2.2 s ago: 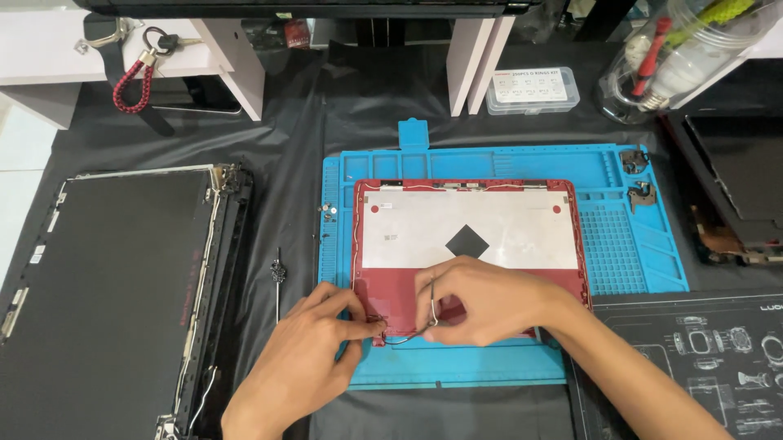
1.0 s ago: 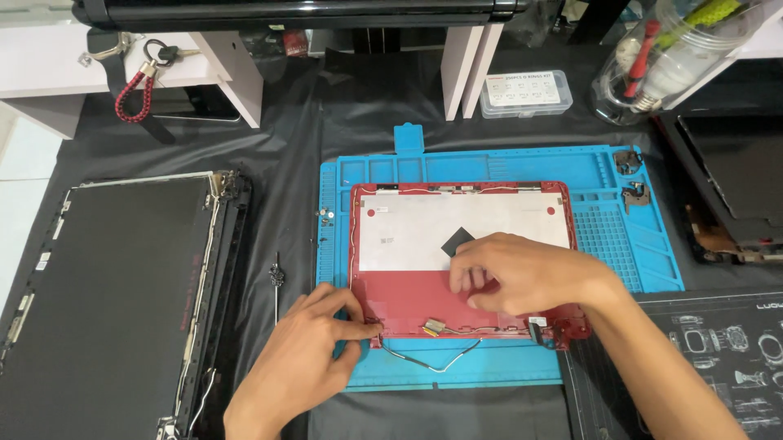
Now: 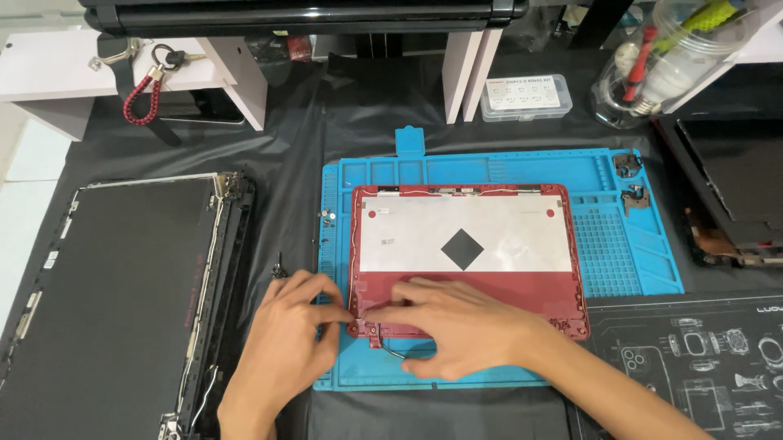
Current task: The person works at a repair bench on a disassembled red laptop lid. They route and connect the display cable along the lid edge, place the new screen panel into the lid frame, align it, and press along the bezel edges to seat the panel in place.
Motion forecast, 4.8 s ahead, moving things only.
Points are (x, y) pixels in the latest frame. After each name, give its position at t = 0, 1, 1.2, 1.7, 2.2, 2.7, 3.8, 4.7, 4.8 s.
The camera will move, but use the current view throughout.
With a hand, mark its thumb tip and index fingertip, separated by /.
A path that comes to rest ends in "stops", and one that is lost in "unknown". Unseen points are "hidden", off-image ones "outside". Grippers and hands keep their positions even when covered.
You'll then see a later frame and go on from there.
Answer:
display cable with gold connector: (476, 331) (476, 331) (476, 331) (476, 331) (476, 331) (476, 331) (476, 331) (430, 323) (428, 321)
left hand: (334, 324)/(350, 321) (335, 320)/(339, 301) (343, 319)/(335, 311) (347, 318)/(338, 308) stops
right hand: (413, 372)/(367, 318) (404, 375)/(361, 323) (405, 374)/(363, 322) (405, 373)/(358, 319) (409, 375)/(362, 318) (408, 375)/(362, 318) (459, 306)/(458, 288) (429, 334)/(447, 319) (430, 330)/(446, 315)

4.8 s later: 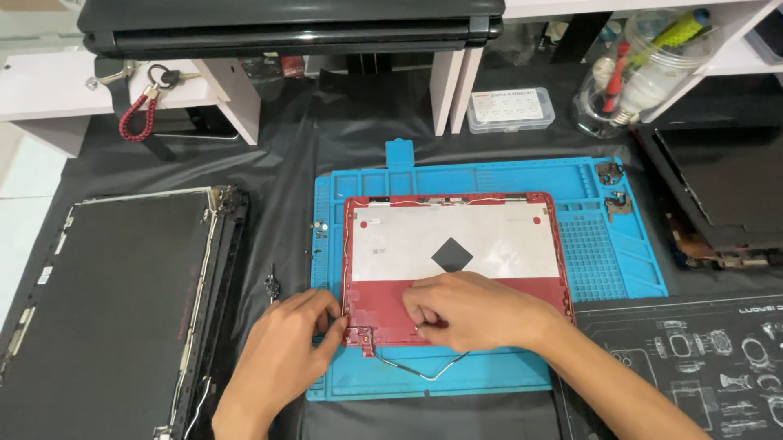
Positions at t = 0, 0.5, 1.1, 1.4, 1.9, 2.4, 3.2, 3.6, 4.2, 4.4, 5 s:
black laptop screen panel: (732, 172) (732, 172) (732, 172) (732, 172) (732, 172) (732, 172) outside outside outside outside outside
display cable with gold connector: (420, 329) (441, 333) (464, 338) (461, 336) (462, 338) (461, 314) stops
left hand: (339, 324)/(332, 314) (340, 325)/(333, 316) (341, 327)/(332, 318) (343, 324)/(333, 318) (346, 323)/(338, 315) (338, 323)/(326, 323) (558, 271)/(554, 264) (664, 192)/(645, 164) (661, 178)/(660, 174) (675, 172)/(663, 169) (673, 181)/(654, 171)
right hand: (422, 337)/(437, 322) (434, 325)/(440, 317) (440, 319)/(439, 309) (454, 315)/(451, 313) (450, 333)/(445, 315) (449, 322)/(448, 313) outside outside outside outside outside

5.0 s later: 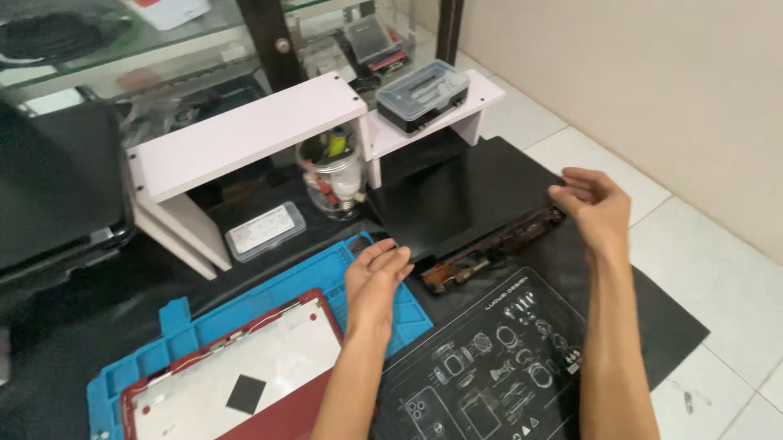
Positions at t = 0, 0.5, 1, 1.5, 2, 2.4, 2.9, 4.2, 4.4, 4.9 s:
black laptop screen panel: (462, 199) (406, 276) (173, 405) (159, 416) (156, 425) (153, 419) (148, 422) (181, 411) (141, 428) (147, 433)
left hand: (402, 251)/(395, 242) (321, 359)/(312, 334) (133, 429)/(133, 425) (132, 436)/outside (156, 433)/outside (164, 436)/outside outside outside/(145, 438) outside/(137, 438) outside
right hand: (552, 192)/(565, 172) (540, 221)/(535, 205) (347, 337)/(336, 295) (344, 345)/(337, 309) (342, 350)/(334, 312) (342, 344)/(334, 307) (342, 348)/(331, 311) (310, 424)/(289, 397) outside outside

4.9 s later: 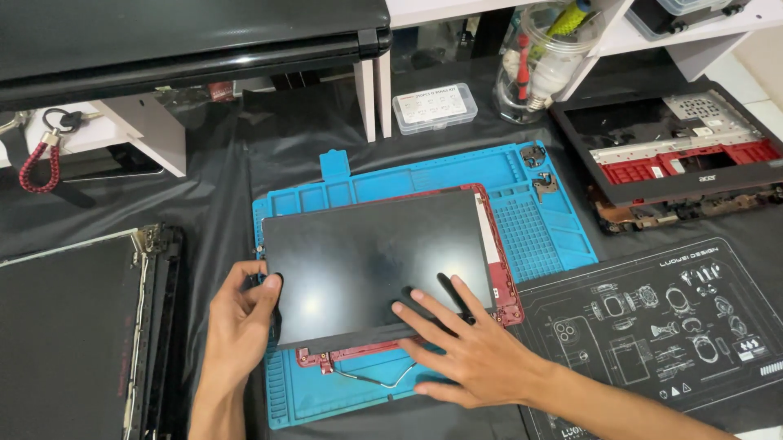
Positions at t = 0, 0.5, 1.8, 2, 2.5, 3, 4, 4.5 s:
black laptop screen panel: (378, 268) (375, 268) (395, 271) stops
left hand: (276, 279)/(277, 273) (279, 283)/(275, 279) (315, 298)/(285, 281) (296, 307)/(285, 281) (296, 302)/(293, 283) (297, 308)/(296, 281) (300, 321)/(300, 278) (305, 321)/(301, 277)
right hand: (419, 394)/(407, 344) (417, 388)/(405, 335) (418, 380)/(409, 341) (420, 382)/(409, 343) (421, 382)/(410, 345) (500, 260)/(485, 238) (518, 264)/(493, 234) (517, 265)/(493, 232)

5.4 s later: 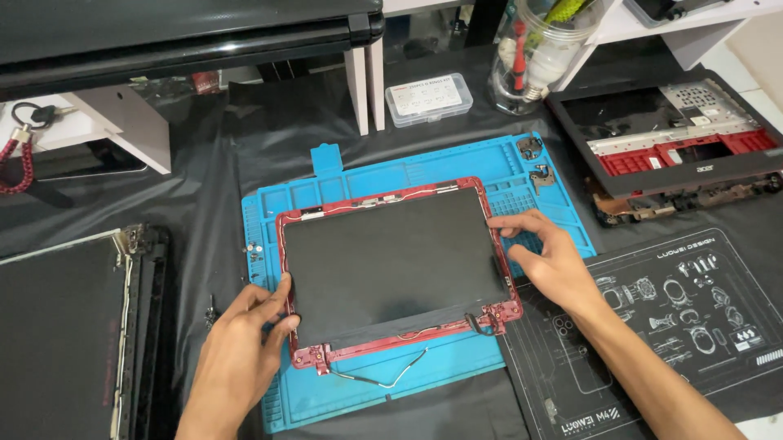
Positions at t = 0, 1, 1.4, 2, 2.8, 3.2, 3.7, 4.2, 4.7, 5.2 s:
black laptop screen panel: (394, 268) (391, 267) (392, 267) (396, 265) (397, 259) (393, 241) stops
left hand: (299, 318)/(289, 273) (310, 312)/(303, 269) (320, 312)/(318, 279) (306, 307)/(285, 268) (257, 315)/(275, 265) (131, 327)/(145, 279) (202, 412)/(187, 380) (209, 399)/(188, 376) (270, 391)/(251, 363) (305, 365)/(287, 331)
right hand: (515, 253)/(491, 225) (494, 254)/(490, 225) (493, 252)/(491, 224) (494, 250)/(493, 222) (494, 251)/(495, 217) (489, 249)/(491, 217) (483, 252)/(482, 220) (479, 252)/(478, 222) (486, 249)/(492, 217) (488, 245)/(490, 214)

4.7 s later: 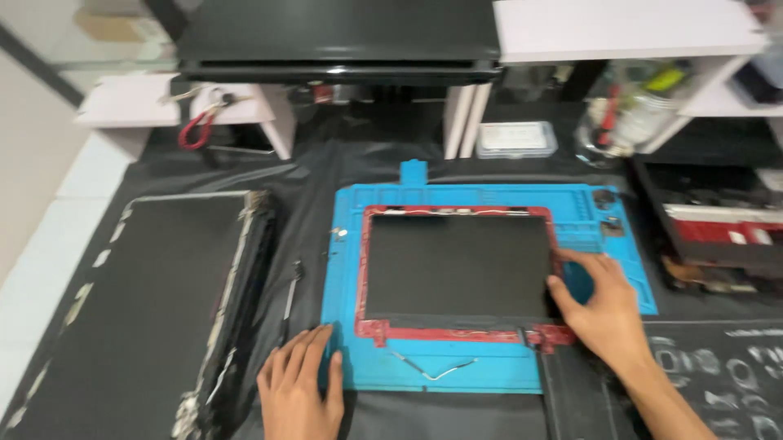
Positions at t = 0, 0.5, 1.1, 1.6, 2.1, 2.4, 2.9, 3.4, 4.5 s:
black Acer screen bezel: (724, 210) (724, 210) (724, 210) (712, 216) (718, 210) (723, 207) (740, 207) (729, 213) (728, 213)
left hand: (336, 355)/(327, 327) (364, 346)/(356, 312) (476, 306)/(481, 279) (666, 234)/(643, 219) (677, 230)/(655, 222) (685, 225)/(670, 222) (742, 235)/(723, 227) (682, 233)/(671, 229) (671, 237)/(657, 234)
right hand: (554, 281)/(565, 252) (557, 276)/(565, 248) (755, 253)/(779, 233) outside outside outside outside outside outside

